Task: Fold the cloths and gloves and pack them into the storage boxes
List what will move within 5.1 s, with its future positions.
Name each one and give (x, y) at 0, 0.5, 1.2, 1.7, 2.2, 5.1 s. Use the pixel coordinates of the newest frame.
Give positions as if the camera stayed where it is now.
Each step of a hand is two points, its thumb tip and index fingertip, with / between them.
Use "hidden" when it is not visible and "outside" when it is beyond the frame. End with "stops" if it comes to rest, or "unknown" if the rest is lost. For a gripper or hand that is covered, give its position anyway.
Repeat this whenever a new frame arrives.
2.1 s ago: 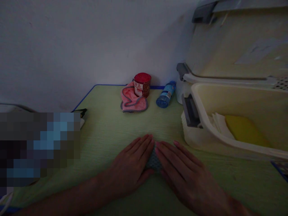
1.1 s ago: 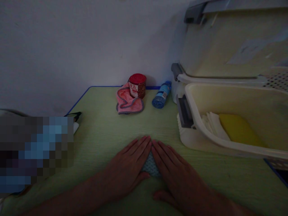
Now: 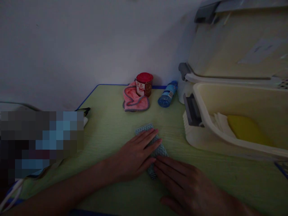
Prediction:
teal patterned cloth: (153, 150) (154, 152) (152, 154) (152, 155) (151, 159) hidden
left hand: (154, 158)/(161, 141) (159, 170)/(163, 142) (154, 177)/(157, 134) (155, 179)/(157, 134) (149, 154)/(163, 146) unknown
right hand: (161, 194)/(153, 171) (170, 187)/(163, 183) (174, 182)/(163, 180) (172, 180)/(165, 184) (178, 189)/(171, 191) unknown

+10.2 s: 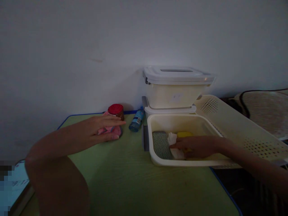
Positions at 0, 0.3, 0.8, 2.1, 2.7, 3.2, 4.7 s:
blue detergent bottle: (137, 119) (137, 119) (137, 119) (134, 118) (132, 120) (111, 100) (128, 176)
left hand: (117, 132)/(128, 124) (102, 129)/(113, 118) (108, 121)/(114, 116) (137, 118)/(136, 114) (136, 123)/(131, 112) (119, 104)/(120, 95) (118, 152)/(129, 150)
right hand: (187, 153)/(170, 148) (189, 151)/(177, 153) unknown

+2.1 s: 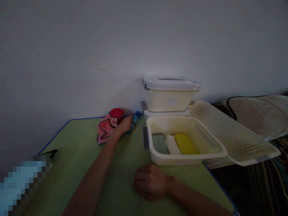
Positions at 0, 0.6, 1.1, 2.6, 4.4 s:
blue detergent bottle: (133, 121) (131, 123) (115, 102) (130, 172) (130, 167)
left hand: (136, 121)/(135, 118) (135, 126)/(130, 116) (124, 104)/(124, 97) (122, 148)/(131, 147) (124, 133)/(133, 141)
right hand: (137, 188)/(141, 189) (137, 188)/(140, 189) (137, 184)/(132, 184) (128, 196)/(120, 186) unknown

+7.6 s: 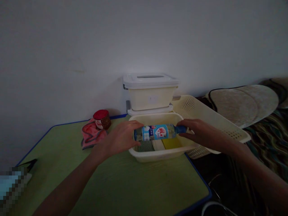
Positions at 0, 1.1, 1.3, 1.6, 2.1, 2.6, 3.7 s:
left hand: (139, 141)/(144, 128) (140, 140)/(142, 141) (140, 140)/(142, 142) (142, 138)/(143, 141) (143, 136)/(143, 140) (143, 138)/(143, 140) (124, 93)/(120, 81)
right hand: (180, 131)/(176, 129) (175, 132)/(175, 136) (176, 133)/(174, 136) (178, 134)/(175, 135) (176, 131)/(176, 136) (176, 132)/(176, 136) (189, 88)/(187, 85)

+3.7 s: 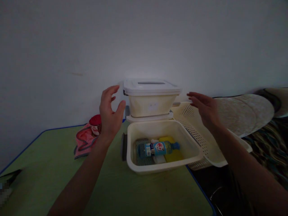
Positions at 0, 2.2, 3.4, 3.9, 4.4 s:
white lid with gray handle: (152, 85) (165, 133) (162, 140) (153, 142) (153, 142)
cream storage box with gray latches: (161, 147) (161, 147) (162, 157) (153, 159) (153, 159)
left hand: (124, 100)/(121, 87) (128, 176)/(125, 155) (125, 177)/(129, 158) unknown
right hand: (191, 97)/(188, 93) (206, 151)/(207, 141) (200, 156)/(200, 147) (193, 159)/(194, 151) (196, 147)/(196, 137)

